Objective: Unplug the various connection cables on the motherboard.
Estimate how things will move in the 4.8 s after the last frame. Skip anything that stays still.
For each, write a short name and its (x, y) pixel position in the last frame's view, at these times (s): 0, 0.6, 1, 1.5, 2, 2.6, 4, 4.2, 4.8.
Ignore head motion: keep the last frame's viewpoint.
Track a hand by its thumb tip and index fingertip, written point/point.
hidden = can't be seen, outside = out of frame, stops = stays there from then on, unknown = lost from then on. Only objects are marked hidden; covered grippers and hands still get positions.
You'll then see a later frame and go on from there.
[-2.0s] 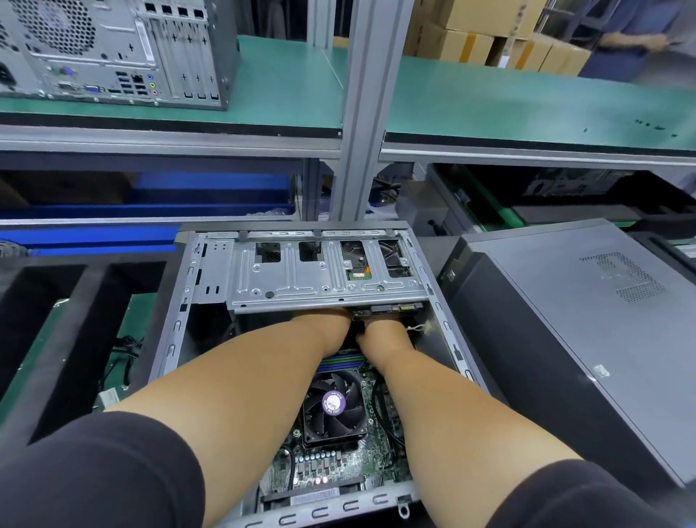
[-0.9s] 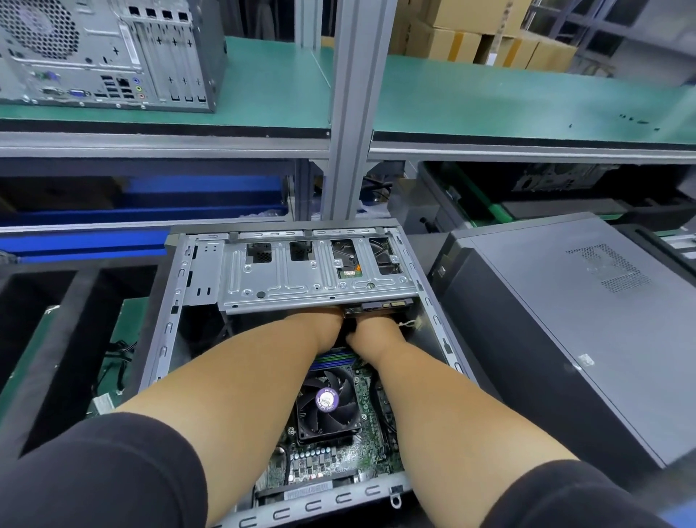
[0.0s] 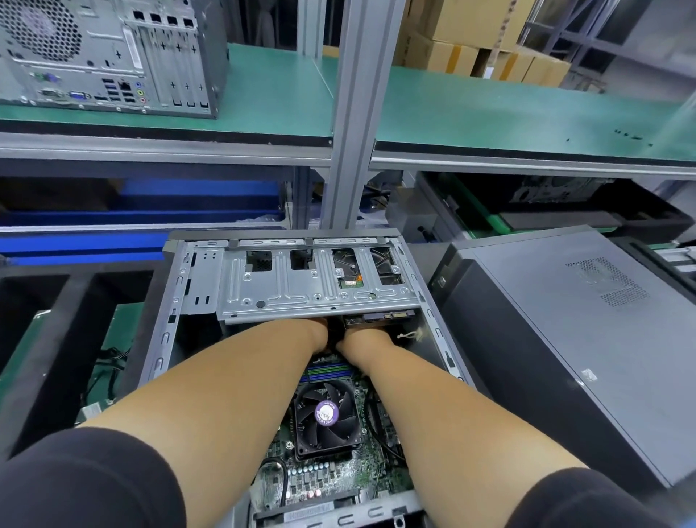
left hand: (318, 333)/(316, 319) (329, 308)/(329, 305) (329, 332)/(330, 330) (335, 329)/(333, 324) (339, 319)/(338, 312) (334, 330)/(339, 328) (335, 324)/(338, 313) (332, 322)/(334, 313) (330, 354)/(331, 347)
right hand: (337, 342)/(346, 340) (342, 340)/(347, 339) (349, 335)/(351, 321) (360, 336)/(357, 335) (362, 344)/(366, 346) (358, 341)/(358, 337) (356, 344)/(355, 342) (357, 341)/(358, 341) (348, 344)/(346, 347)

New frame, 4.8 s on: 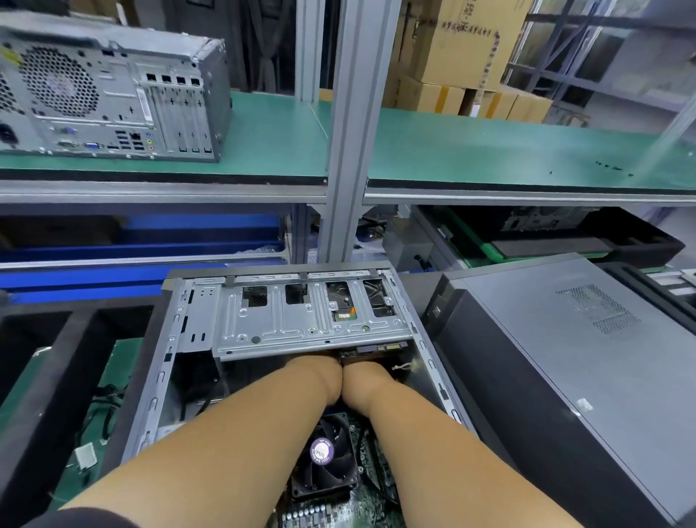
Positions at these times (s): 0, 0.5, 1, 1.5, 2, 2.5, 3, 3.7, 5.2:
yellow and black power cable bundle with white connector: hidden hidden (313, 376) (326, 383) (334, 397) (333, 397) (339, 399) (298, 345) (208, 320)
left hand: (327, 387)/(328, 379) (325, 407)/(322, 378) (306, 374)/(312, 366) (307, 389)/(307, 380) (308, 405)/(303, 395) (313, 404)/(308, 394) (314, 401)/(307, 390) (290, 362)/(282, 355) (199, 342)/(197, 330)
right hand: (345, 376)/(343, 379) (331, 395)/(330, 384) (305, 369)/(289, 362) (313, 361)/(297, 365) (304, 371)/(300, 387) (305, 382)/(302, 393) (318, 364)/(302, 383) (335, 346)/(327, 362) (230, 406)/(196, 388)

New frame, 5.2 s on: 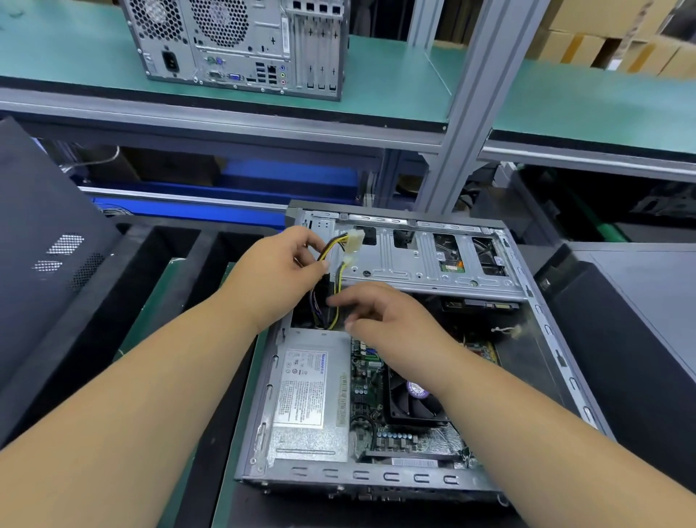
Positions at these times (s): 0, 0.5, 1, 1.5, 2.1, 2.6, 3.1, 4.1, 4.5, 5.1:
yellow and black power cable bundle with white connector: (332, 246) (335, 247) (366, 233) (348, 253) stops
left hand: (327, 262)/(327, 251) (320, 256)/(325, 245) (375, 271)/(383, 272) (381, 344)/(385, 340) (372, 349)/(378, 349) (352, 311)/(371, 317) (352, 310)/(361, 320) (356, 308)/(371, 316) (404, 319)/(440, 322) (392, 326)/(424, 317)
right hand: (350, 323)/(325, 301) (345, 296)/(329, 264) (444, 296)/(416, 295) (459, 348)/(440, 357) (407, 427)/(392, 344) (360, 369)/(373, 360) (352, 354)/(357, 353) (392, 340)/(395, 338) (520, 311)/(499, 323) (489, 293)/(475, 312)

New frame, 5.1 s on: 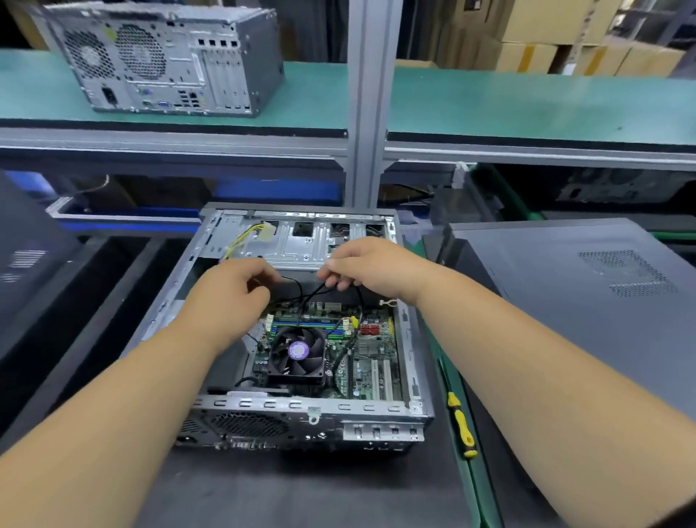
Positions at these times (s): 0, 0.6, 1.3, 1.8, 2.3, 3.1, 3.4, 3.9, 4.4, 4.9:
left hand: (257, 293)/(280, 283) (224, 282)/(235, 286) (225, 281)/(229, 290) (226, 280)/(232, 288) (225, 280)/(231, 289) (224, 281)/(231, 290) (225, 281)/(230, 290) (220, 284)/(230, 293) (222, 281)/(229, 283) (234, 298)/(216, 303)
right hand: (330, 260)/(321, 276) (261, 338)/(270, 329) (260, 337)/(268, 335) (259, 342)/(267, 333) (256, 343)/(268, 334) (256, 343)/(268, 332) (255, 344)/(267, 332) (258, 341)/(268, 333) (253, 329)/(270, 323) (255, 322)/(264, 321)

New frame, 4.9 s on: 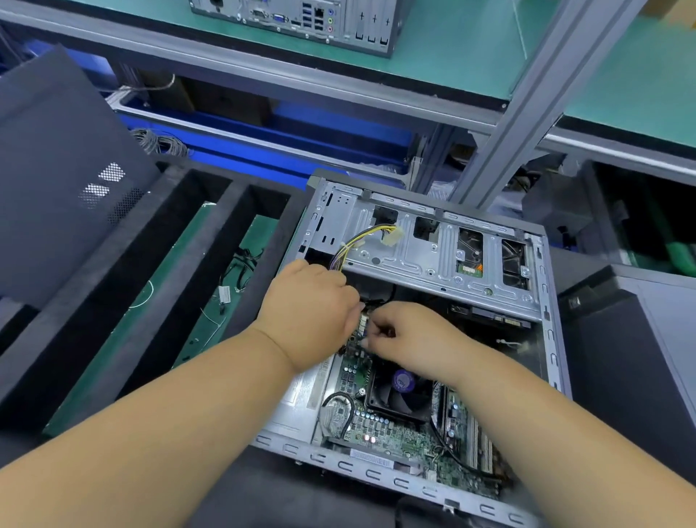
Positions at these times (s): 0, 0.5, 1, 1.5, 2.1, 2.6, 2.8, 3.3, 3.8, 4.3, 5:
black sleeved case fan cable: (346, 397) (343, 397) (332, 397) (346, 398) (336, 396) (338, 413) (338, 408) (341, 393) (340, 394) (339, 394) (348, 425)
left hand: (349, 314)/(333, 321) (354, 305)/(349, 287) (352, 300)/(344, 294) (350, 298)/(345, 297) (350, 297)/(345, 298) (351, 297)/(344, 298) (351, 297)/(345, 297) (352, 297)/(345, 299) (350, 297)/(343, 300) (350, 296)/(343, 302) (365, 306)/(363, 308)
right hand: (365, 342)/(377, 346) (359, 419)/(345, 405) (354, 422)/(345, 422) (379, 432)/(360, 428) (368, 454)/(360, 430) (327, 413)/(330, 405) (340, 406)/(350, 405) (356, 431)/(350, 424) (357, 447)/(346, 439) (347, 436)/(342, 429) (360, 429)/(356, 410)

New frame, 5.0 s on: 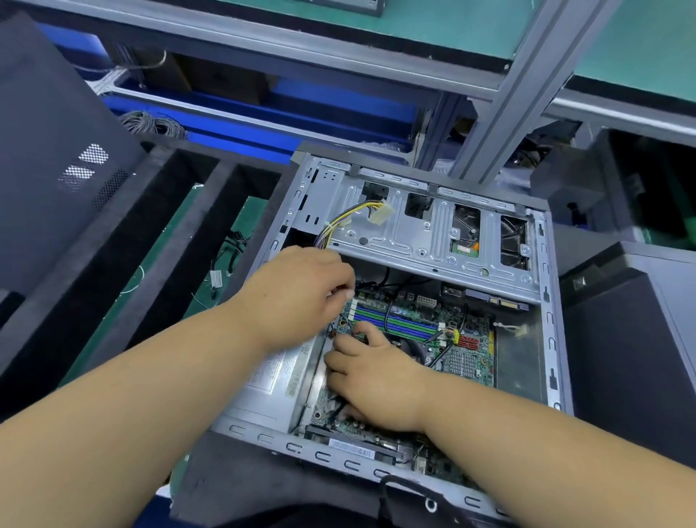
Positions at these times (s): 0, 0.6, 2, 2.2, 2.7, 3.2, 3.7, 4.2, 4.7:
black sleeved case fan cable: (335, 412) (316, 403) (339, 402) (339, 400) (332, 396) (326, 392) (326, 395) (322, 390) (321, 393)
left hand: (349, 289)/(347, 291) (359, 312)/(363, 310) (336, 373)/(328, 370) (330, 367)/(324, 369) (336, 377)/(331, 376) (347, 307)/(338, 302) (340, 308)/(332, 310) stops
right hand: (347, 415)/(344, 396) (322, 404)/(320, 389) (364, 428)/(334, 416) (373, 417)/(359, 419) (364, 428)/(347, 423) (360, 415)/(353, 419) (349, 413)/(348, 418) (336, 374)/(341, 366) (395, 356)/(376, 367)

